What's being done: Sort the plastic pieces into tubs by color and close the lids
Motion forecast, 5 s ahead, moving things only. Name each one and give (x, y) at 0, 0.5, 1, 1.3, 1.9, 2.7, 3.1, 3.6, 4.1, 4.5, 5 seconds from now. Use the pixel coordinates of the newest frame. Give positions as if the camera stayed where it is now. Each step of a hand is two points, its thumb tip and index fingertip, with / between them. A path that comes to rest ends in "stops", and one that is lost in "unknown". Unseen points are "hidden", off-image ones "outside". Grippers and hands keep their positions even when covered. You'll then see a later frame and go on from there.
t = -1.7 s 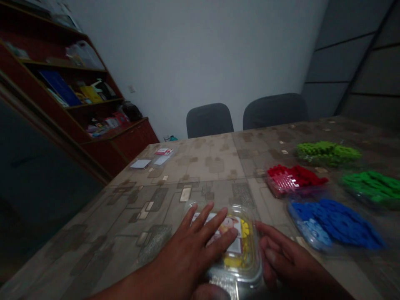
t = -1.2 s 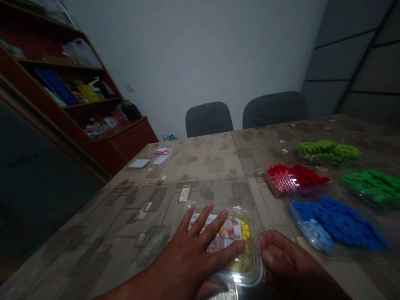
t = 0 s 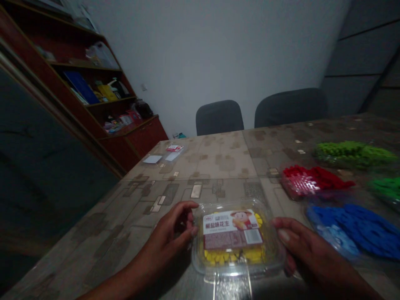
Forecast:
clear labeled plastic tub of yellow pieces: (235, 238) (233, 236) (232, 235) (234, 225) (237, 222) (237, 222) (237, 221) (237, 221) (241, 221) stops
left hand: (196, 226)/(199, 209) (213, 286)/(221, 223) (200, 262)/(202, 245) (205, 252)/(207, 252) (210, 260)/(208, 242) (209, 229)/(202, 210) (205, 225)/(198, 200) (209, 205)/(208, 199) (223, 250)/(219, 190) (223, 262)/(226, 188) (244, 265)/(247, 205)
right hand: (273, 226)/(265, 224) (260, 263)/(240, 237) (265, 258)/(240, 238) (246, 244)/(241, 255) (248, 243)/(238, 253) (243, 256)/(227, 196) (243, 262)/(228, 199) (245, 262)/(229, 202) (273, 255)/(246, 189) unknown

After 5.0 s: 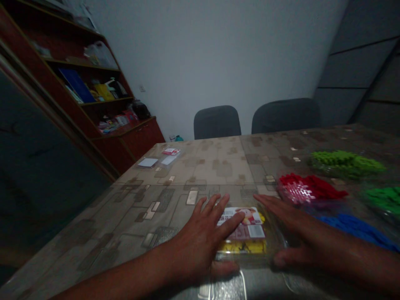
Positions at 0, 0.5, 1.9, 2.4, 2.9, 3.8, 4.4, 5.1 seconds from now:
clear labeled plastic tub of yellow pieces: (238, 232) (234, 221) (232, 229) (234, 228) (235, 230) (236, 238) (238, 250) (239, 246)
left hand: (241, 280)/(244, 215) (226, 227)/(240, 220) (233, 281)/(233, 245) (239, 269)/(246, 221) (235, 273)/(256, 250) (210, 241)/(203, 228) (221, 229)/(219, 218) (212, 276)/(210, 242)
right hand: (278, 254)/(256, 199) (280, 238)/(261, 216) (274, 263)/(269, 258) (268, 261)/(268, 259) (273, 234)/(261, 215) unknown

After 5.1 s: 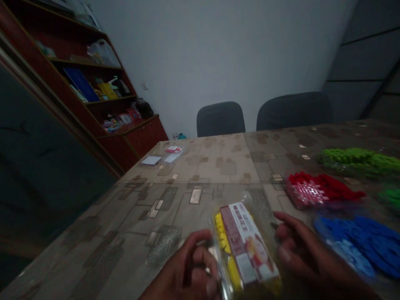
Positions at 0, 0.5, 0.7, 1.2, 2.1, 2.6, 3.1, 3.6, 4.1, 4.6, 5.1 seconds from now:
clear labeled plastic tub of yellow pieces: (246, 248) (250, 278) (261, 286) (264, 290) (260, 295) (260, 296) (262, 292) (261, 293) (261, 289) (256, 291) (254, 289)
left hand: (217, 281)/(215, 243) (226, 242)/(229, 226) (223, 253)/(230, 247) (224, 249)/(219, 256) (222, 277)/(224, 271) (224, 284)/(222, 269) (226, 263)/(225, 234) (222, 259)/(224, 232) (222, 255)/(219, 230) (224, 259)/(230, 240) (213, 275)/(216, 230)
right hand: (281, 239)/(275, 217) (264, 253)/(248, 236) (272, 240)/(266, 247) (273, 238)/(283, 260) (246, 254)/(257, 262) (246, 258)/(259, 264) (236, 250)/(248, 259) (236, 250)/(248, 257) (238, 249)/(246, 256) (227, 250)/(240, 258) (228, 241)/(238, 249)

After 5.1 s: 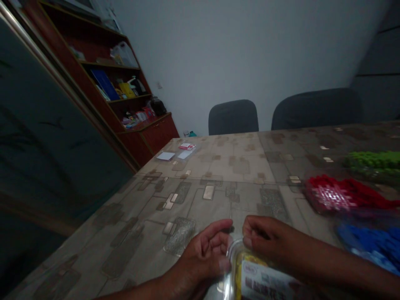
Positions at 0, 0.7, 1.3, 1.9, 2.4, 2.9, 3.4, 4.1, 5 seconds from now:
clear labeled plastic tub of yellow pieces: (271, 285) (266, 286) (264, 282) (263, 282) (263, 284) (246, 284) (243, 281) (258, 280) (266, 276)
left hand: (230, 266)/(231, 226) (232, 260)/(234, 229) (232, 250)/(233, 222) (230, 252)/(233, 223) (230, 256)/(228, 225) (231, 258)/(231, 229) (222, 237)/(215, 214) (223, 235)/(223, 217) (240, 234)/(247, 219)
right hand: (243, 237)/(253, 246) (232, 236)/(241, 242) (235, 231)/(241, 236) (230, 235)/(240, 239) (231, 237)/(239, 238) (242, 241)/(246, 245) (250, 232)/(255, 250) (273, 229)/(281, 255) (285, 227)/(288, 251)

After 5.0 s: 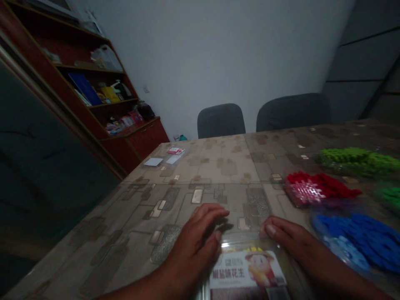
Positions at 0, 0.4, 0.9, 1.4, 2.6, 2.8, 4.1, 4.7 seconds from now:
clear labeled plastic tub of yellow pieces: (248, 274) (246, 275) (246, 274) (247, 275) (246, 277) (245, 277) (250, 283) (252, 267)
left hand: (224, 235)/(231, 220) (256, 249)/(265, 224) (254, 252)/(263, 222) (260, 256)/(271, 224) (264, 263)/(269, 230) (263, 265)/(267, 227) (249, 278)/(260, 235) outside/(270, 236)
right hand: (264, 224)/(269, 246) (271, 229)/(278, 249) (272, 224)/(273, 245) (282, 237)/(283, 260) (269, 231)/(277, 255) (270, 232)/(282, 254) (290, 230)/(286, 255) (299, 239)/(293, 261)

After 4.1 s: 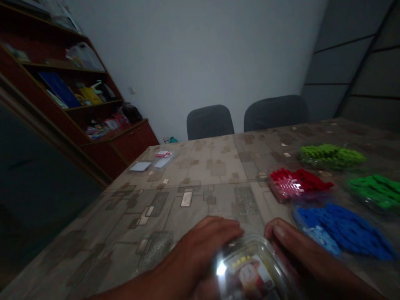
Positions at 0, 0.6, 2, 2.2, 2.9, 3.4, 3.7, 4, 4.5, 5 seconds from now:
clear labeled plastic tub of yellow pieces: (236, 282) (239, 266) (237, 263) (238, 263) (240, 262) (237, 265) (239, 268) (240, 270) (235, 264) (236, 265)
left hand: (235, 276)/(245, 233) outside/(255, 233) outside/(264, 235) outside/(262, 234) outside/(247, 212) outside/(246, 210) outside/(251, 238) outside/(250, 227) (237, 232)/(242, 220) (240, 232)/(250, 221)
right hand: (272, 225)/(271, 249) (281, 232)/(277, 254) (277, 251)/(277, 260) (277, 250)/(275, 258) (263, 229)/(252, 218) (264, 230)/(250, 217) (265, 232)/(259, 234) (267, 231)/(265, 240) (265, 227)/(266, 246) (270, 233)/(268, 246)

